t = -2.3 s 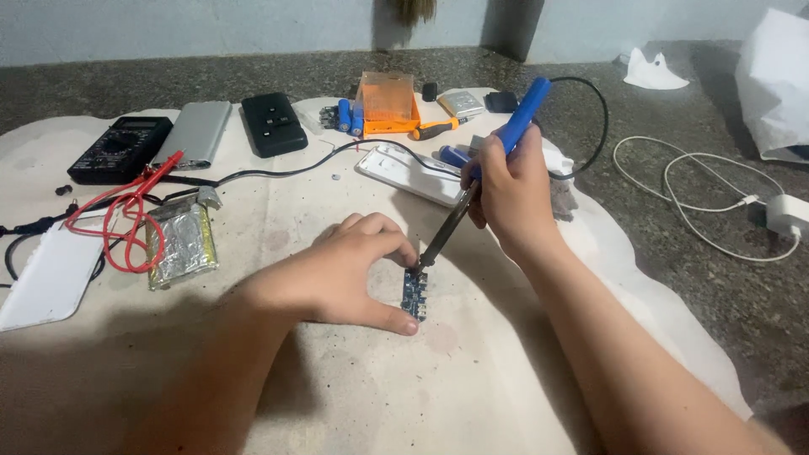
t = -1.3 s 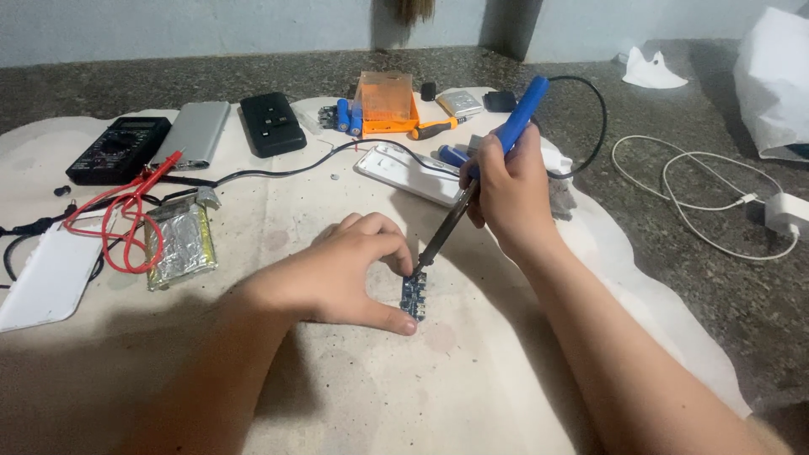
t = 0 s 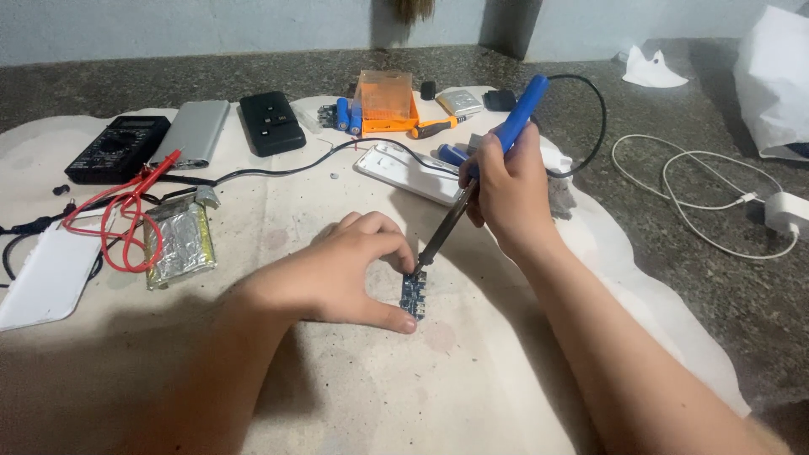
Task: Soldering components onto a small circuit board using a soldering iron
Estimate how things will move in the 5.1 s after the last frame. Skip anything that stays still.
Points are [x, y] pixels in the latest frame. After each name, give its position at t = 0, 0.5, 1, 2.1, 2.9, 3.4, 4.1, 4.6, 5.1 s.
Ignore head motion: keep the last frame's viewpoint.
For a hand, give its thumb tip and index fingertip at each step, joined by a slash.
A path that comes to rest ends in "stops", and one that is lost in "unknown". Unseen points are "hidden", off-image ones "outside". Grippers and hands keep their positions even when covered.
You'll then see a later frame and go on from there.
blue-handled soldering iron: [473, 173] [473, 172] [471, 172] [492, 170] [499, 163] [486, 174] [475, 176] stops
left hand: [412, 331]/[402, 278] [412, 330]/[400, 280] [408, 329]/[399, 280] [407, 346]/[396, 276] [399, 306]/[376, 288] [387, 330]/[409, 265] [373, 322]/[398, 277] [401, 327]/[397, 277] [406, 325]/[397, 275]
right hand: [488, 138]/[487, 135] [485, 139]/[485, 136] [486, 137]/[485, 135] [504, 128]/[507, 128] [514, 128]/[516, 126] [499, 133]/[500, 133] [489, 137]/[486, 138] stops

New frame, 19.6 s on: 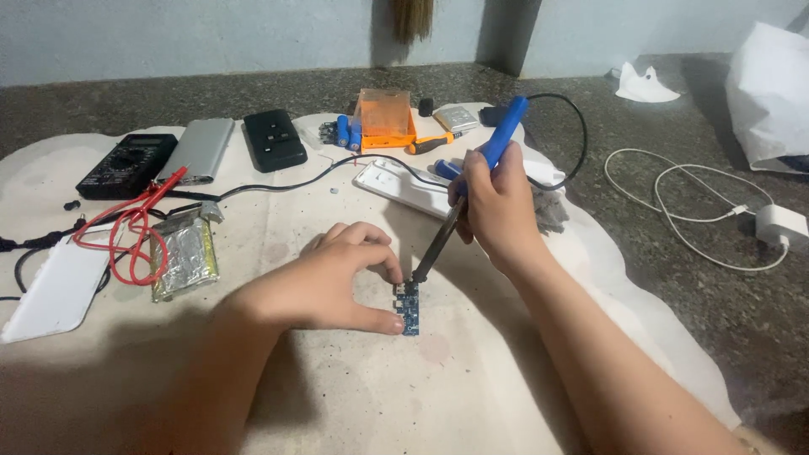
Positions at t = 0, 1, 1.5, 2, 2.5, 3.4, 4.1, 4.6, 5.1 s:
small blue circuit board: [407, 307] [406, 308] [407, 307] [406, 307] [406, 308] [407, 308] [406, 306] [407, 308] [400, 290]
left hand: [401, 332]/[391, 289] [398, 334]/[390, 289] [400, 332]/[393, 288] [399, 331]/[390, 289] [401, 334]/[390, 289] [403, 334]/[388, 290] [400, 329]/[390, 287] [399, 331]/[391, 287] [399, 306]/[375, 281]
right hand: [473, 153]/[470, 157] [470, 155]/[467, 156] [469, 153]/[468, 153] [471, 153]/[469, 153] [470, 154]/[468, 153] [470, 154]/[468, 155] [471, 153]/[469, 153] [471, 154]/[470, 154] [488, 146]/[488, 147]

